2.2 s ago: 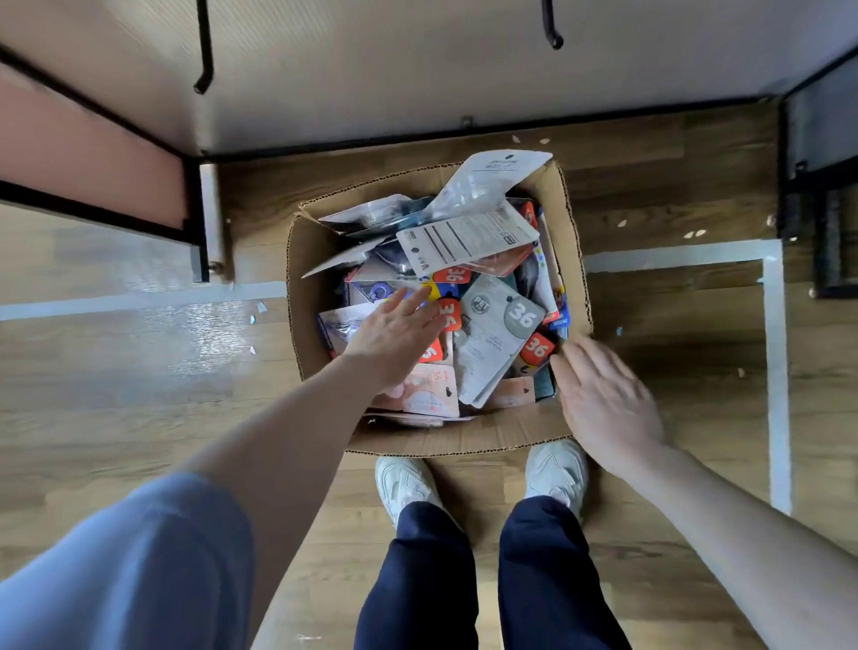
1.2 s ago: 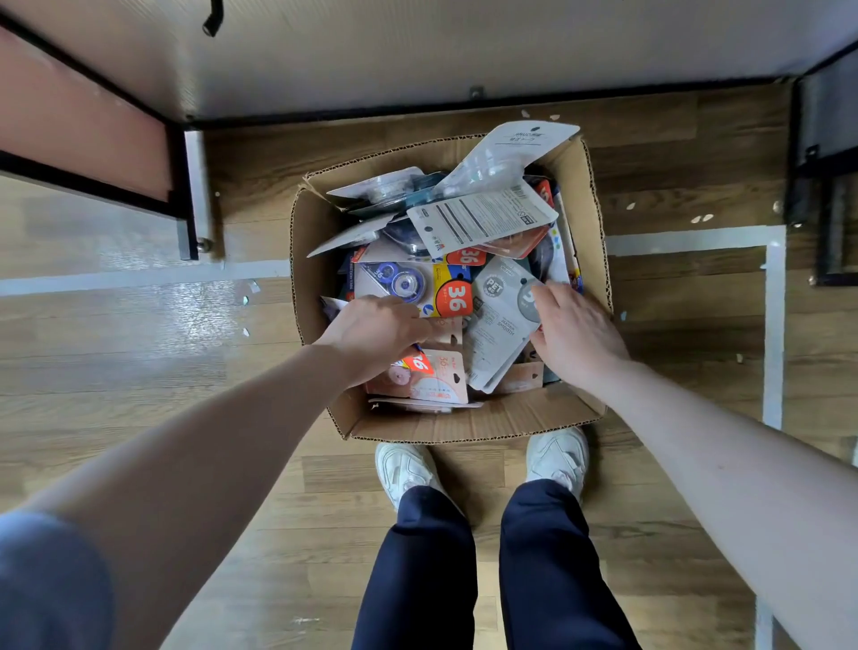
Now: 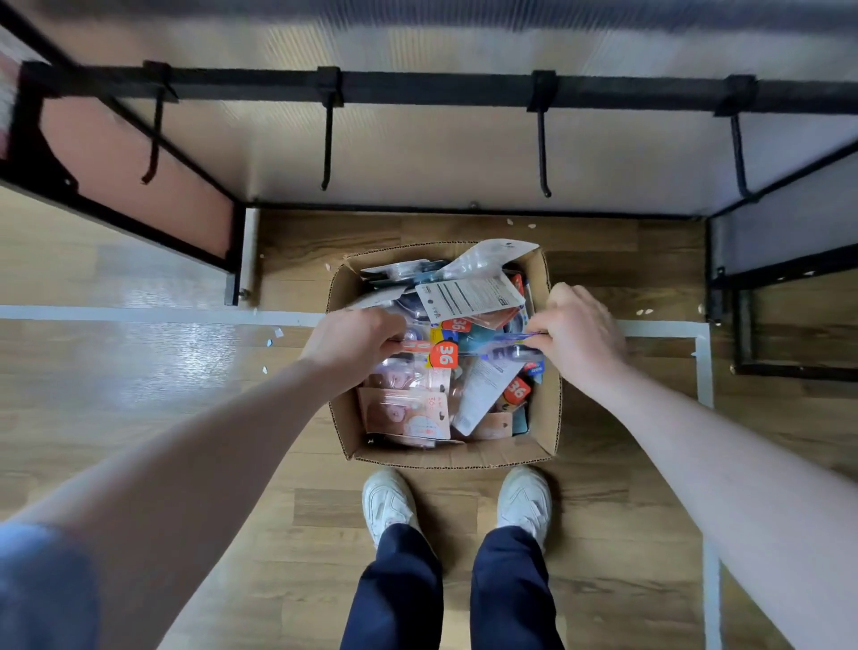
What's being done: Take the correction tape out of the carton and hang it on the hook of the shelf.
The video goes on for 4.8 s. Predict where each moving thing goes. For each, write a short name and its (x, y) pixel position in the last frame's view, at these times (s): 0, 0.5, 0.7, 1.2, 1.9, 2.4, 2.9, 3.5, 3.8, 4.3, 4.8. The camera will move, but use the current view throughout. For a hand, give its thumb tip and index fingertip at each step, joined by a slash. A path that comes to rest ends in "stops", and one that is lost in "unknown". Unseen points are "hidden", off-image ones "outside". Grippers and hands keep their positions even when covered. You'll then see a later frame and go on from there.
blue and red correction tape pack: (409, 347) (382, 316) (369, 302) (153, 99) hidden hidden hidden hidden hidden hidden hidden
blue and red correction tape pack: (507, 347) (516, 305) (532, 279) (687, 22) hidden hidden hidden hidden hidden hidden hidden
left hand: (402, 332)/(392, 332) (377, 278)/(367, 280) (361, 251)/(355, 252) unknown
right hand: (524, 329)/(527, 322) (534, 262)/(541, 276) (552, 216)/(566, 242) unknown

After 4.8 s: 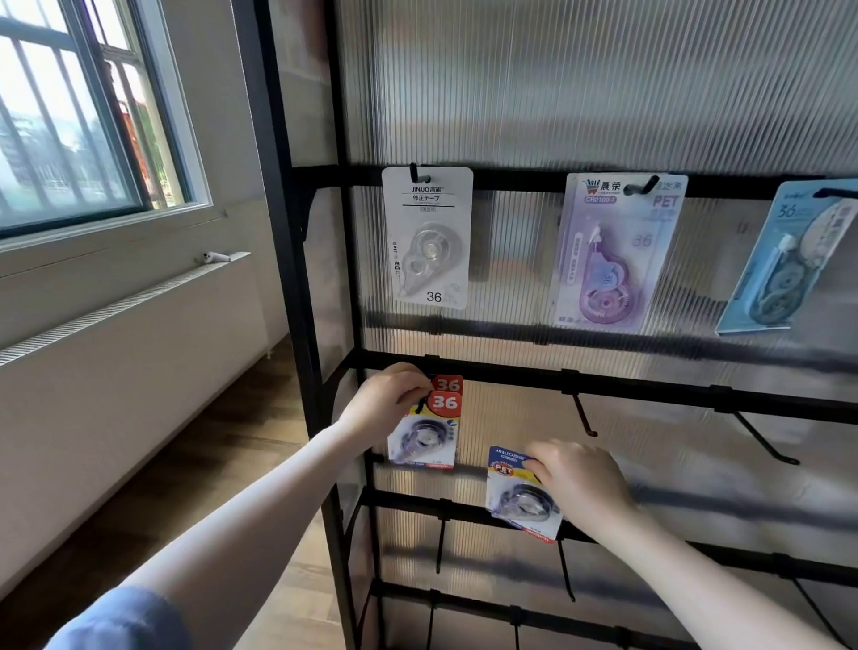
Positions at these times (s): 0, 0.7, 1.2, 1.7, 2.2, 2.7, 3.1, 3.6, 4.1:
blue and red correction tape pack: (426, 429) (429, 424) (412, 386) (412, 386) (412, 386) (412, 386) (412, 386) (412, 386) hidden
blue and red correction tape pack: (524, 495) (503, 484) (429, 456) (423, 460) (425, 434) stops
left hand: (421, 388)/(428, 386) (394, 425)/(399, 388) (326, 476)/(321, 422) (310, 496)/(306, 441) (335, 493)/(334, 443) (356, 500)/(355, 448) (395, 517)/(394, 464) (473, 590)/(468, 532) outside
right hand: (520, 445)/(529, 450) (493, 432)/(503, 440) (415, 403)/(420, 408) (413, 402)/(415, 399) (430, 399)/(415, 372) (466, 415)/(460, 374) (515, 472)/(508, 433) (636, 582)/(629, 544) outside

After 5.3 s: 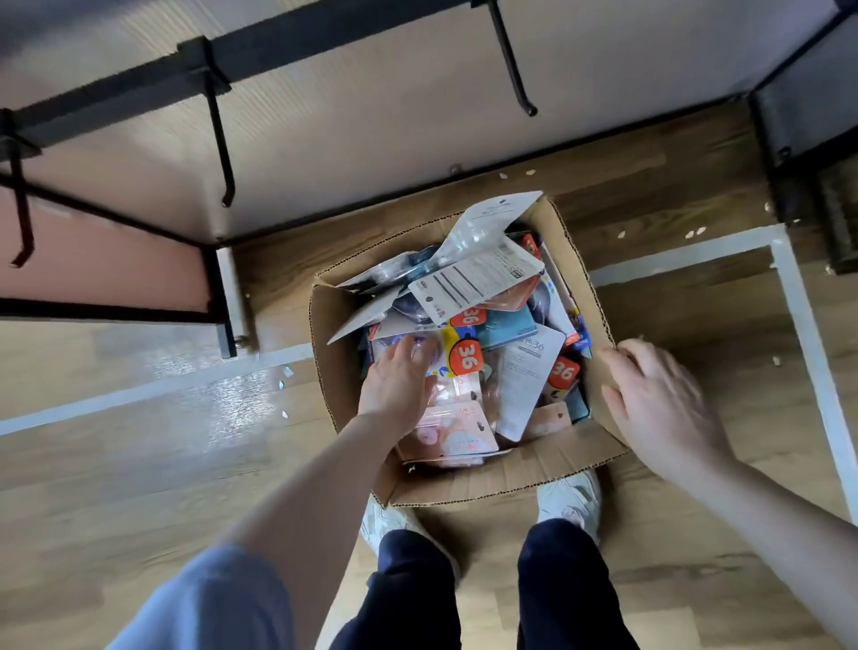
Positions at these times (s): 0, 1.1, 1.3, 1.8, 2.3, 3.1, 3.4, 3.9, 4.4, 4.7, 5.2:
blue and red correction tape pack: (429, 354) (424, 415) (423, 417) (420, 419) (415, 415) (412, 425) (411, 426) (403, 424) (329, 354) (185, 336) hidden
pink correction tape pack: (527, 379) (527, 379) (527, 379) (527, 379) (520, 382) (524, 392) (518, 393) (511, 381) (497, 286) (434, 206) hidden
left hand: (434, 372)/(430, 332) (441, 394)/(428, 336) (434, 372)/(418, 345) (419, 379)/(403, 360) (408, 386)/(391, 364) (405, 392)/(390, 386) (401, 394)/(388, 386) (394, 389)/(387, 384) (289, 319)/(279, 319) (8, 258)/(37, 261) unknown
right hand: (615, 401)/(610, 362) (595, 391)/(590, 360) (600, 397)/(588, 367) (560, 389)/(556, 359) (529, 376)/(562, 341) (564, 354)/(529, 346) (541, 365)/(531, 337) (516, 335)/(526, 334) (510, 229)/(529, 263) (458, 28)/(485, 96) unknown

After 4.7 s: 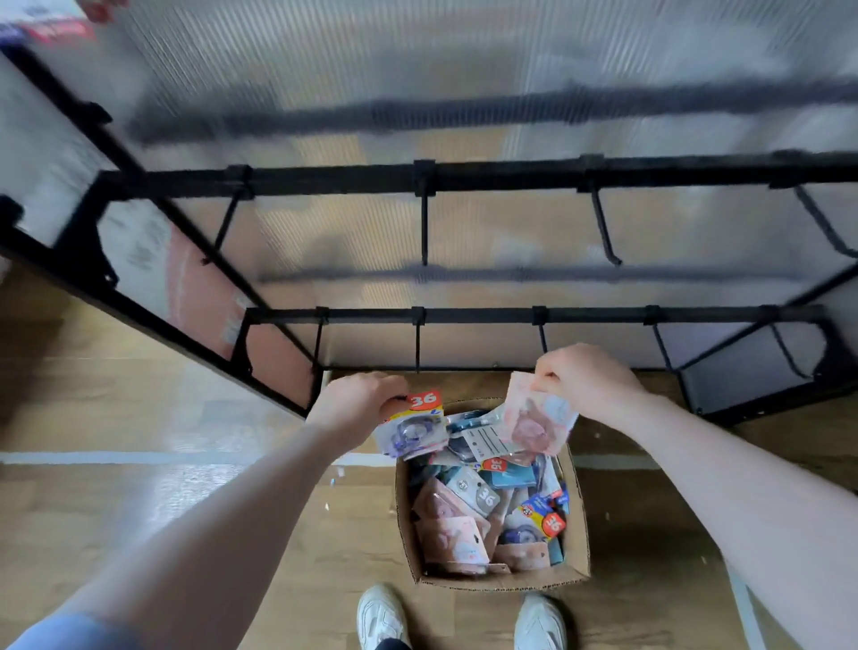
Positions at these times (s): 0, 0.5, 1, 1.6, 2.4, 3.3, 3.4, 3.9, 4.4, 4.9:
blue and red correction tape pack: (412, 426) (319, 364) (65, 204) outside outside outside stops
pink correction tape pack: (536, 415) (501, 325) (359, 159) (258, 36) (370, 56) outside outside hidden hidden hidden
left hand: (412, 393)/(402, 392) (288, 311)/(284, 307) outside unknown
right hand: (543, 376)/(547, 390) (480, 263)/(504, 279) (256, 10)/(324, 20) outside outside unknown

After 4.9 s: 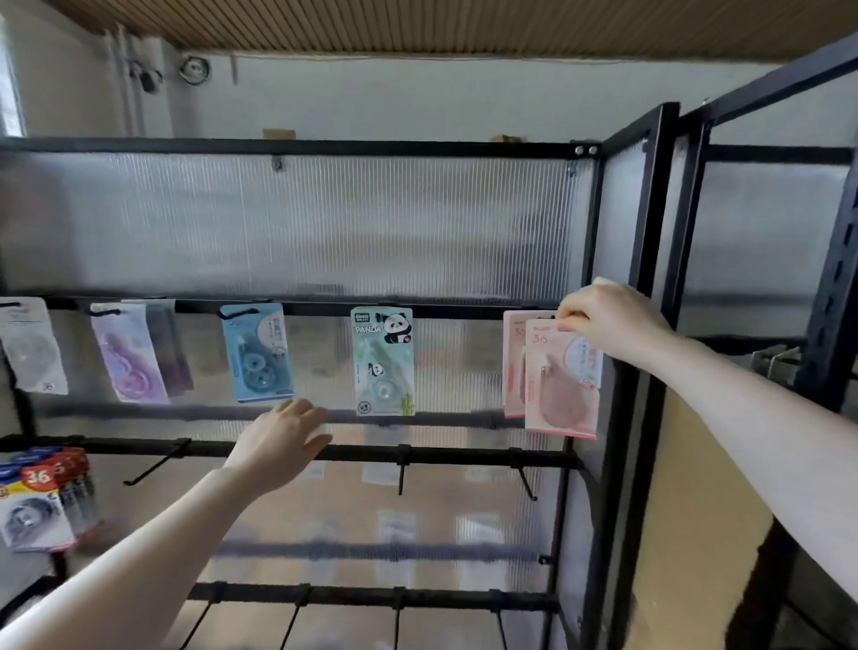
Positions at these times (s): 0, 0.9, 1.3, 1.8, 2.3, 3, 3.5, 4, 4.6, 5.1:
pink correction tape pack: (562, 378) (531, 368) (525, 369) (532, 368) (530, 364) (550, 372) (550, 372) hidden hidden hidden
left hand: (332, 428)/(336, 405) (356, 433)/(355, 416) (348, 437)/(349, 423) (343, 446)/(343, 431) (336, 450)/(336, 431) (175, 500)/(181, 473) (95, 522)/(109, 495) (122, 623)/(133, 595) outside outside
right hand: (557, 314)/(556, 322) (550, 304)/(538, 309) (548, 332)/(528, 306) (548, 327)/(531, 303) (537, 338)/(522, 310) (403, 400)/(400, 379) (280, 463)/(290, 444) (291, 565)/(299, 531) outside outside

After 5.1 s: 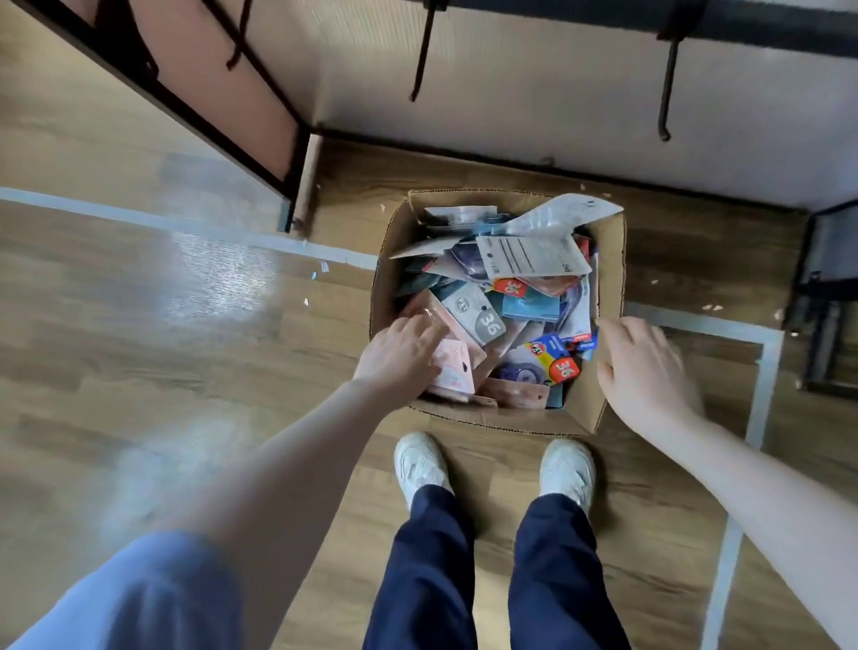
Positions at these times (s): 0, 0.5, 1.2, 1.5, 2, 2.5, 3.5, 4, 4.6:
pink correction tape pack: (551, 284) (551, 284) (551, 284) (550, 286) (544, 329) (536, 334) (534, 339) (558, 286) (717, 82)
pink correction tape pack: (449, 366) (443, 370) (445, 365) (445, 362) (438, 361) (436, 358) (432, 354) (424, 306) (411, 153)
left hand: (442, 358)/(447, 319) (455, 373)/(495, 346) (419, 375)/(439, 370) (430, 381)/(444, 366) (422, 365)/(434, 352) (443, 343)/(447, 331) (438, 337)/(439, 333) (435, 282)/(438, 284) (403, 52)/(408, 72)
right hand: (603, 359)/(600, 318) (590, 371)/(587, 335) (568, 309)/(576, 293) (546, 291)/(553, 287) (537, 361)/(557, 350) (530, 304)/(546, 311) (541, 304)/(542, 295) (579, 252)/(572, 254) outside

